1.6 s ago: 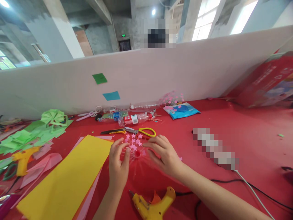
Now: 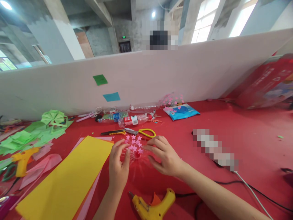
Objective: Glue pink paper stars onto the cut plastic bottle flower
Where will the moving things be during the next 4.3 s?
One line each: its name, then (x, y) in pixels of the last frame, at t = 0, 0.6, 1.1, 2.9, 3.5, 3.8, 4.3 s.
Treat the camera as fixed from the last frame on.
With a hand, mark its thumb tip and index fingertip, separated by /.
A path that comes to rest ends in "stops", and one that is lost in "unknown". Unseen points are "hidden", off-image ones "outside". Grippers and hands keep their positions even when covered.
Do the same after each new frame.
cut plastic bottle flower with pink stars: (136, 150) (134, 152) (134, 152) (138, 144) (134, 138) (133, 138) (132, 149)
left hand: (128, 150)/(129, 147) (113, 145)/(117, 142) (109, 142)/(112, 141) (134, 158)/(135, 151) (139, 149)/(134, 142) (138, 148)/(132, 141) (139, 154)/(135, 146)
right hand: (150, 155)/(142, 149) (154, 146)/(146, 144) (156, 142)/(155, 139) (145, 138)/(145, 137) (164, 124)/(161, 124) (159, 142)/(152, 143) (148, 153)/(140, 151)

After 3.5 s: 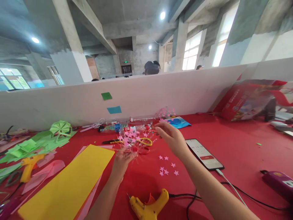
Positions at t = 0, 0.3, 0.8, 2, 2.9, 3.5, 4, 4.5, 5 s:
cut plastic bottle flower with pink stars: (133, 142) (132, 141) (131, 148) (131, 147) (128, 146) (127, 147) (127, 147) (127, 147) (130, 148)
left hand: (137, 152)/(133, 147) (136, 151)/(132, 147) (137, 156)/(134, 150) (137, 156)/(132, 150) (134, 154)/(128, 150) (133, 155)/(130, 150) (134, 155)/(128, 150) (133, 154)/(128, 150) (137, 156)/(131, 156)
right hand: (156, 128)/(154, 129) (151, 140)/(147, 142) (144, 151)/(138, 149) (143, 152)/(139, 156) (144, 150)/(139, 150) (140, 153)/(135, 151) (140, 152)/(138, 159) (142, 153)/(137, 153) (141, 152)/(136, 155)

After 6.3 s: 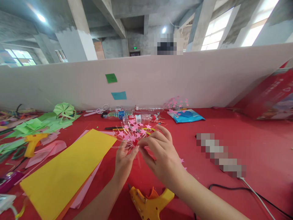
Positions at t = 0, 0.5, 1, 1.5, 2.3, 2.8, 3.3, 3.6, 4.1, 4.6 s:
cut plastic bottle flower with pink stars: (134, 136) (133, 135) (133, 136) (134, 136) (133, 137) (138, 141) (134, 145) stops
right hand: (143, 145)/(138, 148) (142, 145)/(136, 147) (144, 144)/(141, 152) (146, 143)/(139, 144) (155, 127)/(157, 119) (149, 136)/(148, 132) (146, 140)/(146, 131) (148, 137)/(148, 130) (173, 149)/(173, 144) (176, 165)/(172, 161)

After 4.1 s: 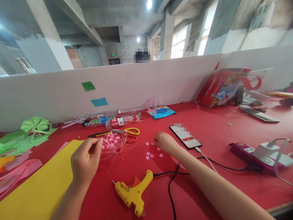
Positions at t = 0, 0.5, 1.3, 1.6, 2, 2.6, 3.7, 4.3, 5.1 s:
yellow hot glue gun with black cord: (133, 193) (133, 193) (133, 193) (133, 193) (133, 193) (133, 193) (143, 172) (144, 166) (144, 168)
small pink paper star: (147, 158) (147, 158) (142, 156) (135, 169) (135, 167) (133, 170) (103, 148) (118, 153) (118, 153)
left hand: (100, 142)/(99, 147) (122, 163)/(123, 168) (131, 169)/(133, 169) (131, 168)/(132, 176) (133, 167)/(132, 178) (131, 168)/(128, 183) (101, 148)/(103, 153) (115, 156)/(117, 162) (116, 156)/(117, 163)
right hand: (152, 142)/(152, 138) (155, 154)/(152, 152) (148, 154)/(146, 157) (139, 167)/(140, 172) (139, 167)/(137, 172) (137, 168)/(135, 169) (141, 177)/(138, 170) (136, 173)/(145, 175) (136, 173)/(146, 175)

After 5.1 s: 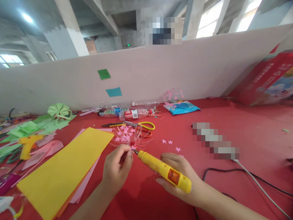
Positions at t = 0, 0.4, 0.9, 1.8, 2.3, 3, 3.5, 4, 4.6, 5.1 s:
yellow hot glue gun with black cord: (164, 171) (163, 170) (159, 178) (152, 189) stops
small pink paper star: (133, 149) (133, 148) (121, 144) (150, 173) (147, 159) (144, 145) (144, 151) (143, 143) (140, 152) (140, 150)
left hand: (130, 151)/(132, 159) (130, 151)/(131, 159) (119, 146)/(121, 151) (149, 170)/(146, 180) (137, 156)/(134, 164) (131, 146)/(134, 145) (132, 147)/(132, 144) (134, 147)/(137, 144) (134, 148)/(137, 147) (135, 150)/(138, 147)
right hand: (154, 175)/(165, 180) (154, 174)/(165, 180) (157, 181)/(159, 182) (154, 170)/(149, 169) (158, 162)/(158, 167) (145, 146)/(147, 148) (147, 151)/(148, 154) (146, 143)/(147, 146) (143, 152)/(143, 154) (144, 151)/(141, 154)

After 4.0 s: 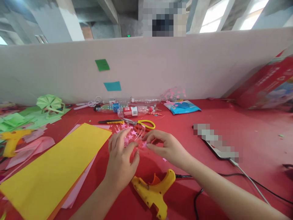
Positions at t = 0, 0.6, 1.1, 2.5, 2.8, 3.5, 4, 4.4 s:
cut plastic bottle flower with pink stars: (131, 137) (132, 138) (134, 139) (134, 139) (134, 139) (134, 139) (135, 140) (136, 143)
small pink paper star: (145, 145) (141, 154) (141, 153) (141, 155) (141, 154) (140, 156) (139, 154) (139, 153)
left hand: (135, 148)/(138, 145) (134, 149)/(138, 148) (136, 152)/(140, 149) (134, 154)/(142, 154) (136, 156)/(142, 153) (135, 154)/(140, 155) (134, 152)/(137, 154) (135, 152)/(137, 154)
right hand: (148, 145)/(149, 148) (145, 154)/(145, 157) (146, 154)/(142, 157) (145, 155)/(144, 159) (145, 153)/(145, 157) (147, 156)/(145, 159) (147, 155)/(143, 158) (146, 156)/(141, 158)

